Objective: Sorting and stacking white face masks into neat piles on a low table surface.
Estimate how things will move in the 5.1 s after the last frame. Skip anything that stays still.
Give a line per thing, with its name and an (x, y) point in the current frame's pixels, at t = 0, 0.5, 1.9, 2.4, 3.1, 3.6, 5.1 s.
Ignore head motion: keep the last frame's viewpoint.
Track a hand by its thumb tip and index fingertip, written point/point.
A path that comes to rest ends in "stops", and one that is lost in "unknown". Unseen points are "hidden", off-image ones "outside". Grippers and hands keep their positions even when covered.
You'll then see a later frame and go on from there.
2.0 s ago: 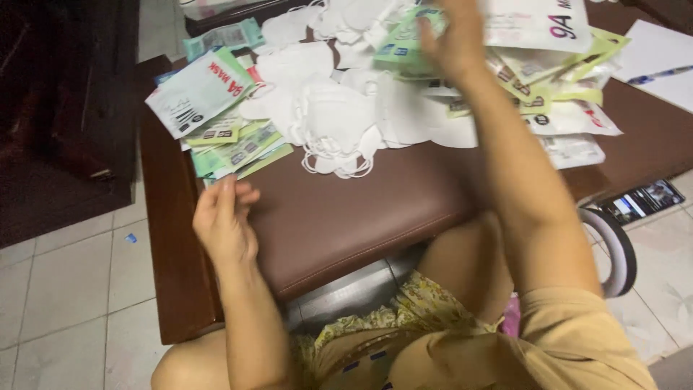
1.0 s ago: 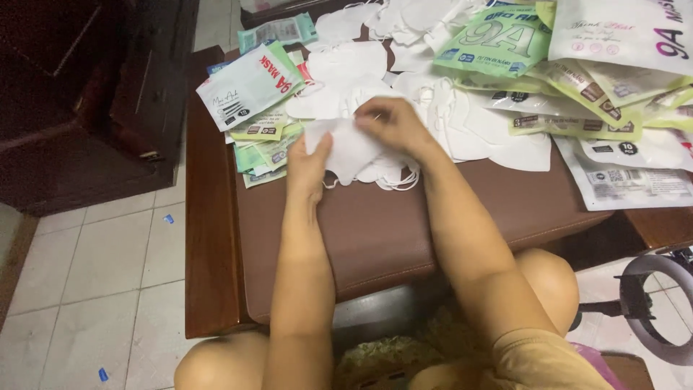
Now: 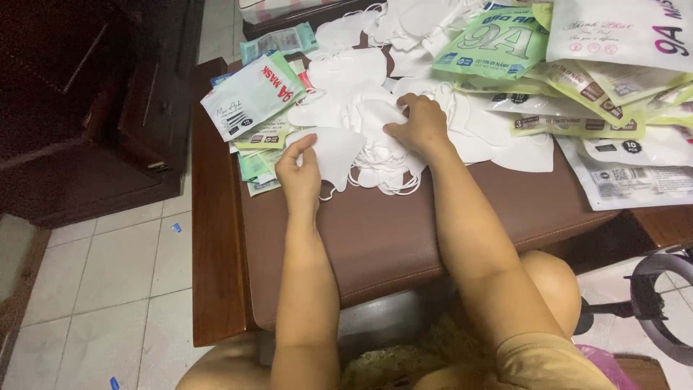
left hand: (310, 151)/(314, 136) (301, 145)/(301, 132) (303, 135)/(310, 133) (311, 148)/(281, 121) (311, 151)/(314, 136) (311, 151)/(314, 136) (298, 149)/(300, 133)
right hand: (390, 128)/(401, 106) (389, 101)/(391, 94) (363, 128)/(368, 110) (394, 130)/(403, 104) (394, 126)/(409, 102) (396, 125)/(406, 110) (399, 125)/(411, 102)

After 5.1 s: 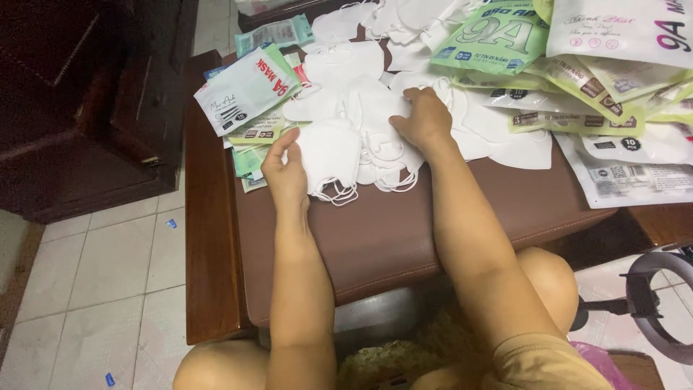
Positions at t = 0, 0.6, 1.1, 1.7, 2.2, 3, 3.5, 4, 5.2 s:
stack of white face masks: (329, 155) (330, 156) (328, 156) (332, 158) (308, 142) (313, 151) (316, 150) (317, 153) (314, 162)
white face mask: (379, 114) (379, 115) (381, 107) (334, 138) hidden hidden hidden hidden hidden
white face mask: hidden hidden hidden hidden (376, 123) (354, 122) (318, 147) (319, 150) hidden
white face mask: hidden hidden hidden hidden hidden hidden (377, 124) (377, 124) (345, 125)
left hand: (294, 145)/(296, 129) (297, 144)/(299, 130) (295, 147)/(299, 133) (298, 137)/(294, 128) (274, 142)/(270, 132) (280, 131)/(297, 130) (280, 136)/(281, 137) (284, 136)/(286, 136) (282, 134)/(289, 133)
right hand: (397, 120)/(409, 96) (400, 120)/(406, 108) (399, 94)/(407, 72) (345, 126)/(348, 114) (393, 123)/(409, 95) (370, 111)/(373, 85) (385, 117)/(402, 90) (388, 116)/(403, 89) (378, 97)/(381, 92)

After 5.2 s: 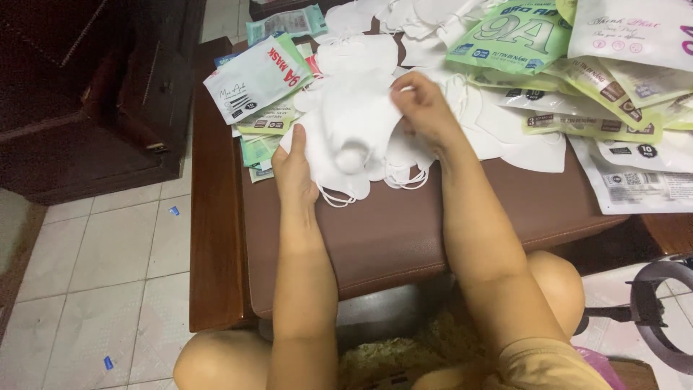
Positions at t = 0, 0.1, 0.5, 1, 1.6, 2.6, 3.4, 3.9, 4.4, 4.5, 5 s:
stack of white face masks: (325, 157) (330, 161) (328, 141) (325, 141) (322, 141) (311, 126) (316, 129) (324, 137) (299, 122) (302, 123) (308, 129)
white face mask: (358, 121) (351, 135) (330, 136) (327, 135) (323, 136) hidden hidden hidden hidden hidden hidden
white face mask: hidden hidden (392, 122) (388, 114) (384, 114) (312, 117) (316, 121) hidden hidden hidden hidden
white face mask: hidden hidden hidden hidden hidden (385, 118) (386, 96) (331, 121) (299, 113) (302, 113) (308, 118)
left hand: (295, 127)/(301, 127) (299, 121)/(304, 123) (302, 128)/(295, 126) (295, 129)/(289, 128) (294, 132)/(296, 128) (279, 126)/(275, 122) (288, 132)/(287, 125) (297, 119)/(297, 120) (257, 126)/(260, 120) (261, 127)/(264, 121) (270, 125)/(270, 121)
right hand: (394, 93)/(397, 89) (382, 105)/(383, 100) (402, 106)/(414, 86) (412, 94)/(413, 88) (408, 85)/(410, 80) (395, 120)/(419, 81) (396, 94)/(400, 69) (347, 130)/(354, 80) (390, 127)/(404, 92) (390, 128)/(403, 94) (397, 121)/(417, 88)

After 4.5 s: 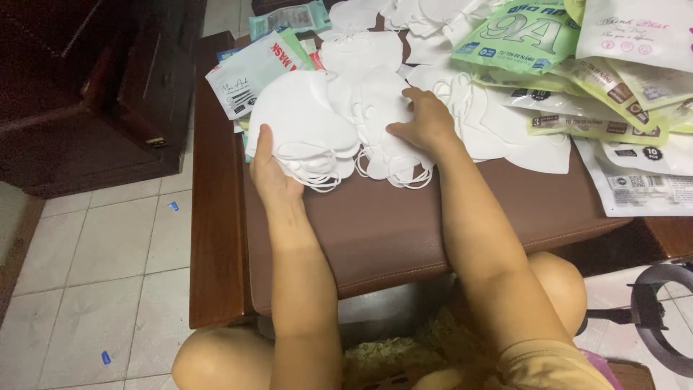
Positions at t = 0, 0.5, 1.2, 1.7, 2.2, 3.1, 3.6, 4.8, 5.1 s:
stack of white face masks: (305, 122) (311, 128) (312, 130) (314, 134) (332, 142) (311, 134) (320, 142) (309, 129) (310, 129)
white face mask: (305, 113) (311, 118) (312, 121) (314, 125) hidden hidden hidden hidden hidden
white face mask: hidden (385, 119) (385, 119) (390, 87) (341, 128) (312, 125) hidden hidden hidden
white face mask: hidden hidden hidden hidden hidden (393, 119) (357, 108) (310, 120) (310, 120)
white face mask: hidden hidden hidden hidden hidden hidden hidden (396, 141) (394, 124)
left hand: (264, 127)/(267, 121) (273, 125)/(273, 121) (276, 125)/(274, 122) (281, 133)/(279, 124) (307, 128)/(298, 126) (280, 130)/(274, 122) (293, 128)/(287, 124) (270, 128)/(280, 123) (273, 131)/(277, 124)
right hand: (393, 128)/(406, 95) (400, 121)/(420, 88) (401, 115)/(419, 84) (412, 82)/(409, 74) (375, 108)/(378, 105) (403, 95)/(407, 88) (372, 112)/(380, 86) (405, 130)/(412, 111) (415, 104)/(417, 94)

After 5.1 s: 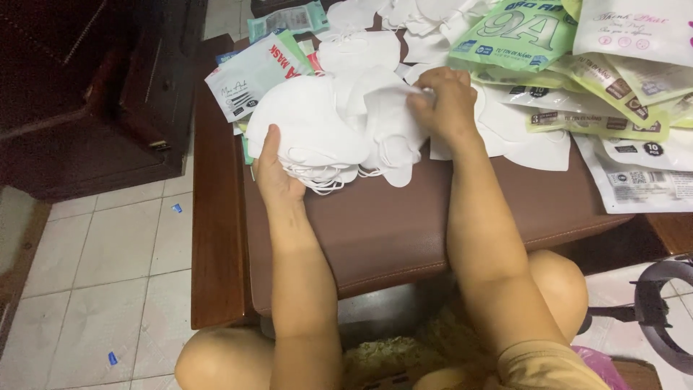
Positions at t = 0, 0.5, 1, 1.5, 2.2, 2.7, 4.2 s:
stack of white face masks: (309, 128) (318, 136) (356, 155) (344, 151) (325, 139) (306, 133) (337, 137)
white face mask: (394, 121) (396, 121) (367, 144) (406, 123) (328, 130) (309, 126) hidden
white face mask: hidden hidden hidden hidden (391, 139) (380, 134) (337, 128)
left hand: (271, 130)/(276, 123) (294, 131)/(292, 126) (326, 122)/(329, 125) (316, 127)/(316, 131) (299, 124)/(295, 121) (275, 123)/(273, 121) (308, 122)/(302, 124)
right hand: (414, 101)/(416, 91) (413, 91)/(410, 70) (366, 117)/(370, 102) (407, 81)/(412, 83) (395, 114)/(405, 99) (398, 120)/(405, 108) (396, 90)/(396, 81)

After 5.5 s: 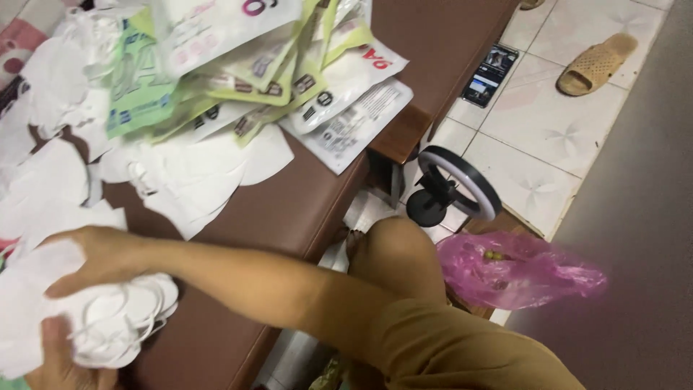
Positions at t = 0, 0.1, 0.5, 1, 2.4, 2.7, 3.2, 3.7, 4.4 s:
stack of white face masks: (76, 314) (70, 325) (47, 324) (54, 214) (251, 181) (252, 184) (267, 192) (260, 189) (259, 190)
white face mask: hidden hidden hidden hidden (312, 88) (320, 108) (270, 185) (264, 185) (256, 187)
left hand: (50, 330)/(50, 303) (41, 338)/(48, 309) (47, 332)/(45, 309) (76, 233)/(68, 211) (245, 187)/(187, 171) (240, 187)/(178, 173) (240, 192)/(193, 165) (242, 186)/(194, 165) (177, 185)/(237, 170)
right hand: (59, 297)/(43, 252) (41, 317)/(18, 276) (26, 306)/(5, 268) (213, 142)/(212, 132) (338, 86)/(338, 78) (334, 93)/(333, 81) (268, 159)/(280, 156) (265, 161)/(277, 157) (264, 167)/(273, 159)

